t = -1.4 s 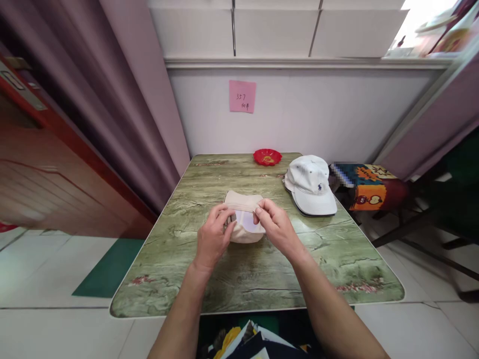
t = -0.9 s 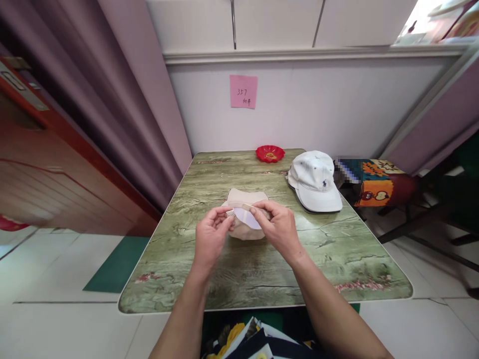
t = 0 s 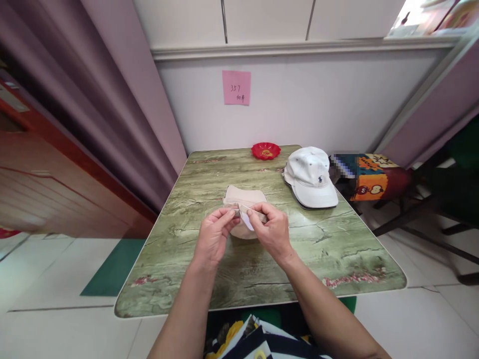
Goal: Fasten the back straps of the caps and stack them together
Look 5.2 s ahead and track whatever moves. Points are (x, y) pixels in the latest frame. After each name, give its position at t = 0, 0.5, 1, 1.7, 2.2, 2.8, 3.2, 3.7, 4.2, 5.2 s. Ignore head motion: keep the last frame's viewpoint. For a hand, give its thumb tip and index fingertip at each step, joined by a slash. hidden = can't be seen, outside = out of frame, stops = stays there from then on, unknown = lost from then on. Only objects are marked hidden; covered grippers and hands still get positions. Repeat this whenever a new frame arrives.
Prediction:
beige baseball cap: (244, 211) (246, 211) (246, 212) (246, 212) (245, 214) (247, 213) (247, 213) (246, 213) (251, 215) (256, 182)
left hand: (237, 212)/(236, 211) (238, 213)/(236, 213) (242, 214)/(239, 216) (241, 217)/(239, 215) (237, 215)/(234, 215) (241, 217)/(236, 215) (243, 216)/(240, 216) (235, 213)/(232, 215) (254, 224)/(256, 202) (250, 188)/(249, 179)
right hand: (251, 212)/(249, 216) (250, 216)/(250, 222) (251, 218)/(249, 223) (252, 218)/(249, 220) (255, 218)/(251, 219) (252, 217)/(247, 219) (243, 223)/(242, 213) (245, 228)/(246, 205) (262, 235)/(258, 213) (256, 189)/(254, 184)

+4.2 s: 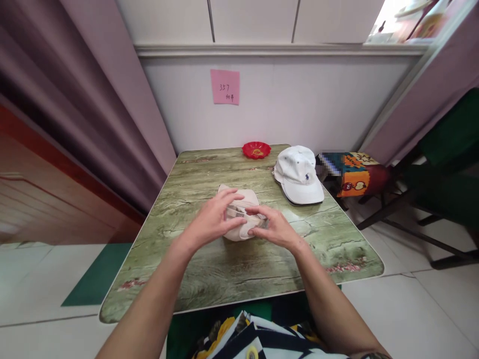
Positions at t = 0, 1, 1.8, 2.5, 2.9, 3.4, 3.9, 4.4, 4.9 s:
beige baseball cap: (239, 212) (245, 181) (241, 181) stops
left hand: (242, 221)/(244, 199) (238, 187)/(238, 178) (236, 186)/(236, 181) (237, 185)/(236, 181) (238, 184)/(237, 180) (230, 179)/(225, 178) (227, 183)/(224, 187) (231, 184)/(231, 186) (233, 183)/(232, 186)
right hand: (250, 232)/(246, 211) (245, 187)/(243, 182) (241, 182)/(237, 182) (238, 182)/(238, 185) (241, 179)/(241, 184) (241, 181)/(241, 184) (235, 192)/(231, 182) stops

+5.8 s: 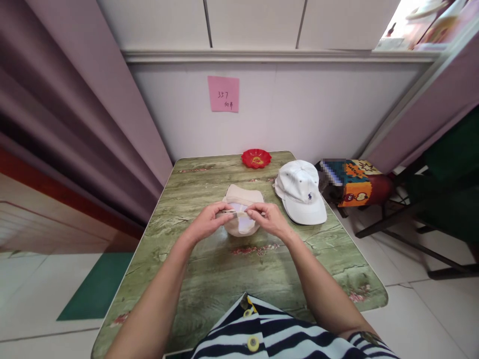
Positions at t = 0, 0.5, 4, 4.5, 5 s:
beige baseball cap: (242, 210) (240, 210) hidden (210, 237) (248, 192)

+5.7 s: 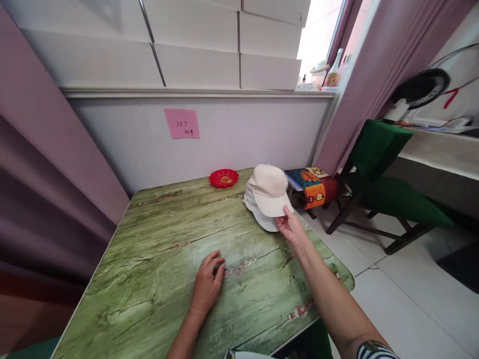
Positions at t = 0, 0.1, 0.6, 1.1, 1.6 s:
right hand: (283, 206)/(282, 206) (283, 206)/(283, 207) (287, 214)/(289, 221) (290, 217)/(283, 224) (280, 214)/(283, 210)

